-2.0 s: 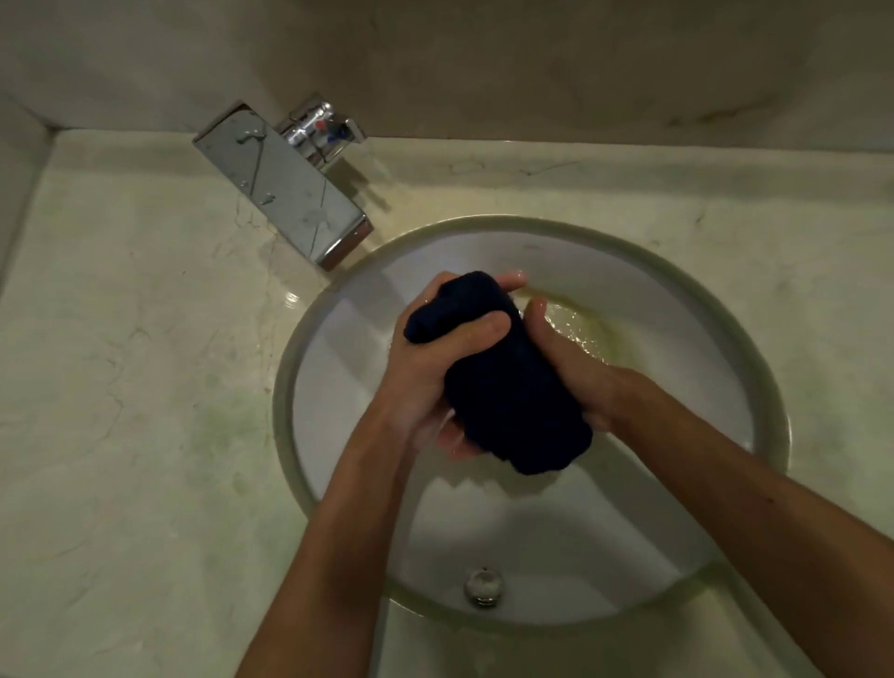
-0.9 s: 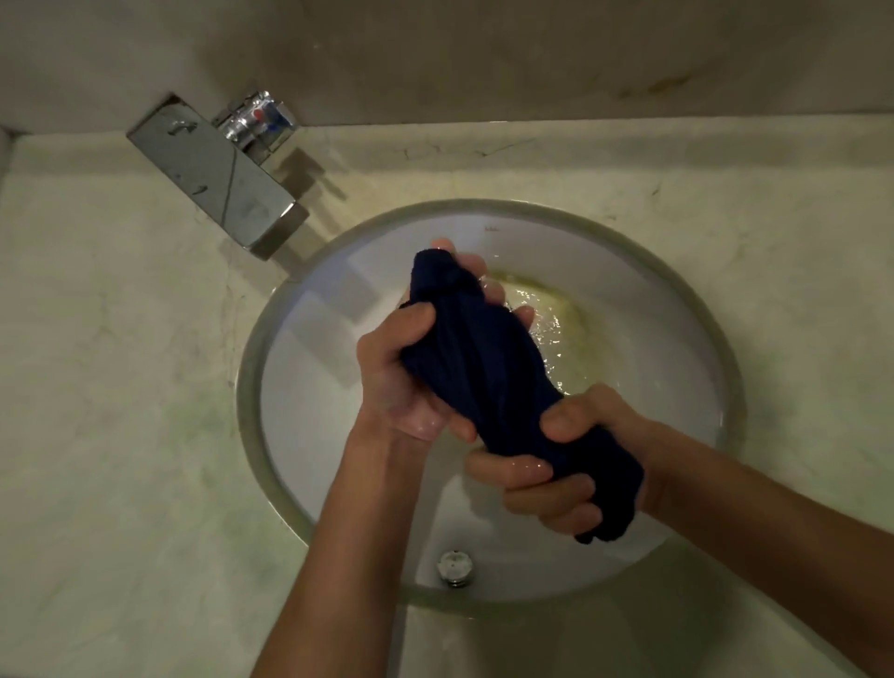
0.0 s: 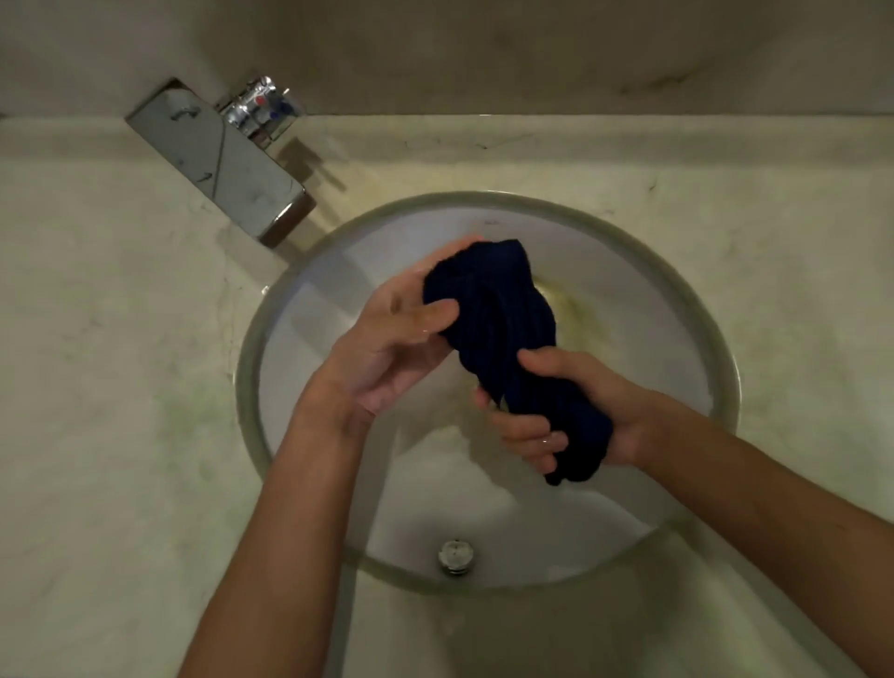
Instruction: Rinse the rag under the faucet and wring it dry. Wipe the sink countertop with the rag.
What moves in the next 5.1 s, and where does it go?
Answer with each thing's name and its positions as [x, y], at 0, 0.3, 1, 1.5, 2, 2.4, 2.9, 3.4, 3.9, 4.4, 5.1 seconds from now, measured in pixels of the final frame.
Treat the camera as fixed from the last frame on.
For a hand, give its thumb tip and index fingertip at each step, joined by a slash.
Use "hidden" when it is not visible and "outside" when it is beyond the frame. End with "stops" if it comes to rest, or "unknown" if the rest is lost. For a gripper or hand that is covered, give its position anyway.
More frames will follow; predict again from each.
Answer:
dark blue rag: [515, 358] [511, 380] [501, 357] [520, 355] [510, 386] [500, 348] [509, 358] [607, 251] [787, 326] outside outside
left hand: [473, 303]/[498, 258] [486, 308]/[494, 255] [498, 313]/[496, 313] [440, 299]/[490, 237] [556, 271]/[581, 232] [504, 295]/[501, 306] [519, 296]/[511, 303] [560, 225]/[567, 228] [703, 205]/[708, 203] [885, 362]/[889, 311] [863, 251]/[736, 176]
right hand: [509, 367]/[478, 413] [554, 371]/[455, 432] [492, 380]/[496, 392] [549, 377]/[490, 402] [525, 444]/[449, 477] [480, 372]/[501, 382] [503, 367]/[522, 376] [590, 336]/[608, 302] outside outside outside

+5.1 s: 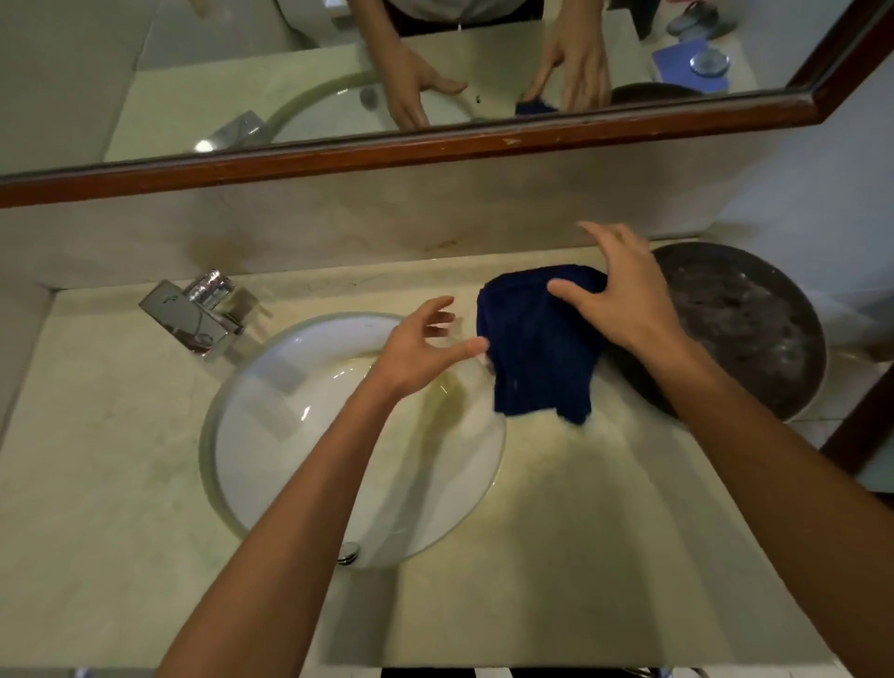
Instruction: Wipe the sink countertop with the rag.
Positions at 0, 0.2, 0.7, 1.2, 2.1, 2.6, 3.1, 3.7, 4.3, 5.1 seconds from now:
dark blue rag: [541, 340] [539, 336] [539, 454] [366, 628] [613, 614] [528, 428] [384, 308] [319, 313] [403, 323] [471, 325]
left hand: [489, 340]/[456, 302] [449, 394]/[443, 380] [360, 476]/[366, 486] [249, 527]/[271, 505] [265, 537]/[278, 509] [369, 461]/[381, 447] [360, 411]/[372, 399] [280, 383]/[287, 377] [264, 426]/[270, 421] [369, 398]/[379, 401]
right hand: [551, 282]/[575, 232] [509, 320]/[519, 276] [510, 447]/[520, 397] [334, 625]/[368, 556] [591, 588]/[610, 533] [501, 406]/[518, 363] [374, 326]/[355, 288] [303, 330]/[286, 303] [392, 321]/[380, 290] [471, 278]/[507, 281]

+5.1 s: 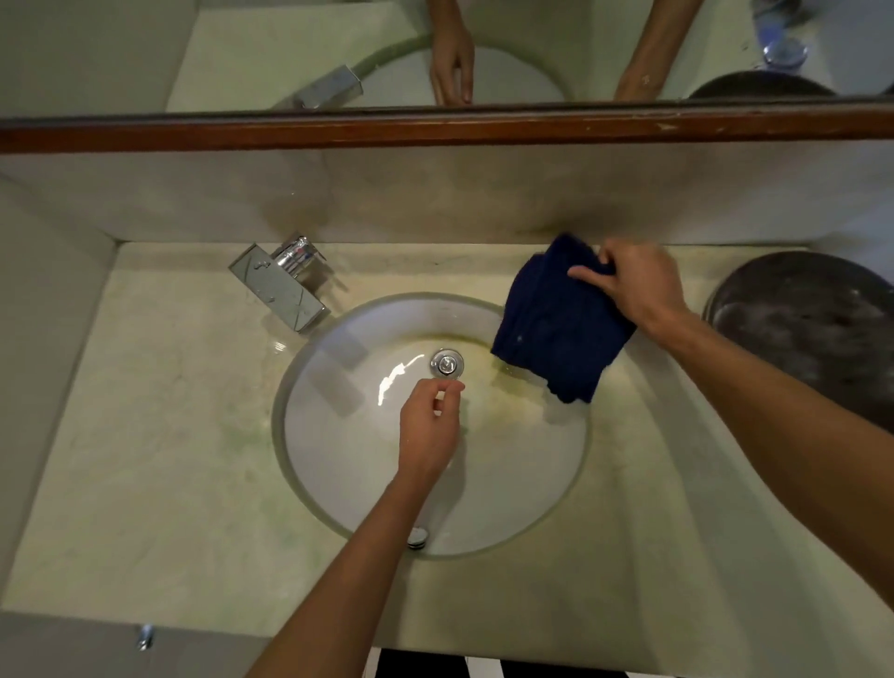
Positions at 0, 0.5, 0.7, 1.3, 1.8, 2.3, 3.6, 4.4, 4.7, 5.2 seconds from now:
dark blue rag: [564, 319] [583, 296] [579, 298] [566, 512] [298, 521] [284, 365] [512, 374] [345, 531] [252, 512] [283, 345]
left hand: [452, 385]/[461, 388] [456, 392]/[466, 396] [446, 403]/[458, 406] [376, 441]/[391, 441] [181, 476]/[200, 461] [286, 509]/[295, 491] [298, 501]/[281, 469] [247, 514]/[255, 484] [197, 495]/[203, 459] [257, 487]/[257, 455]
right hand: [570, 269]/[610, 276] [585, 275]/[609, 262] [552, 307]/[577, 255] [542, 534]/[568, 478] [278, 546]/[281, 496] [285, 376]/[288, 333] [534, 394]/[510, 357] [359, 551]/[338, 503] [243, 547]/[233, 522] [285, 358]/[284, 320]

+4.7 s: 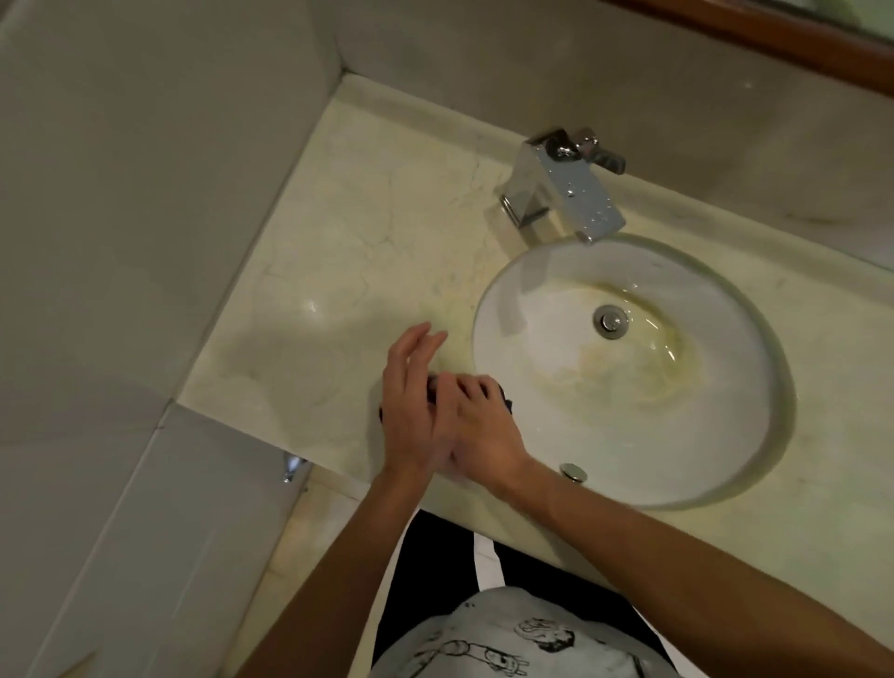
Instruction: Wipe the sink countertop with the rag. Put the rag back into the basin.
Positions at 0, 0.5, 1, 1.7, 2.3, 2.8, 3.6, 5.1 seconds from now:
dark blue rag: [440, 398] [503, 245] [621, 266] [688, 313] [864, 272] [794, 281] [815, 305] [494, 240]
left hand: [439, 367]/[439, 334] [467, 377]/[467, 347] [548, 320]/[543, 304] [658, 294]/[668, 277] outside outside [625, 366]/[617, 344] [467, 219]/[462, 215]
right hand: [428, 428]/[418, 401] [501, 259]/[513, 220] [623, 250]/[625, 230] [770, 307]/[693, 316] [696, 368]/[662, 393] [788, 348]/[726, 319] outside [511, 235]/[524, 243]

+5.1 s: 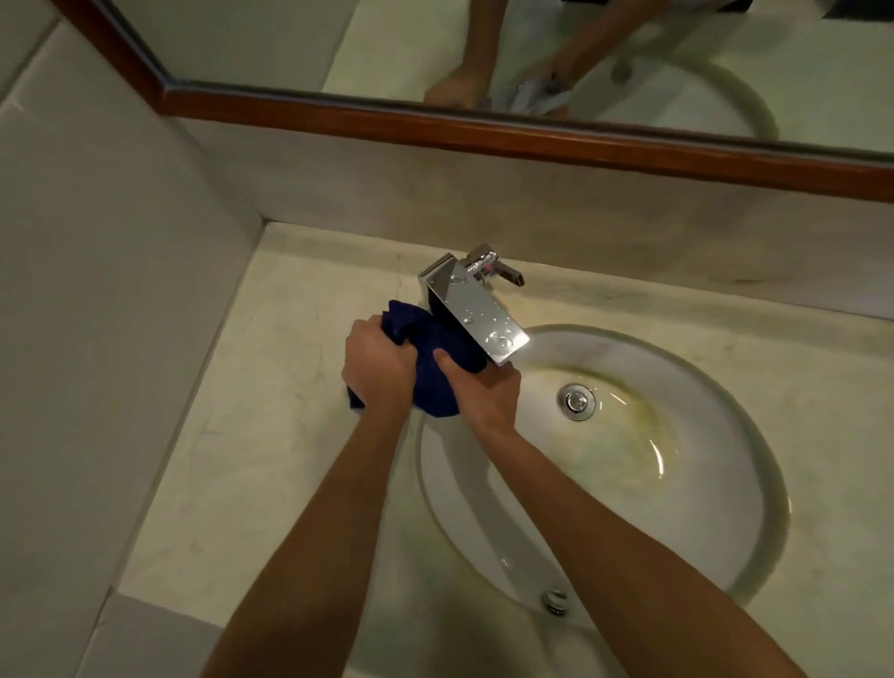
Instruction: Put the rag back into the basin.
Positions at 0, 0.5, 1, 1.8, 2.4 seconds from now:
dark blue rag: [426, 356] [512, 307] [572, 353] [673, 445] outside
left hand: [397, 340]/[392, 337] [493, 329]/[485, 328] [540, 328]/[551, 342] [626, 410]/[645, 395] outside
right hand: [439, 353]/[457, 355] [510, 288]/[525, 281] [595, 338]/[607, 325] [809, 419]/[757, 419] outside

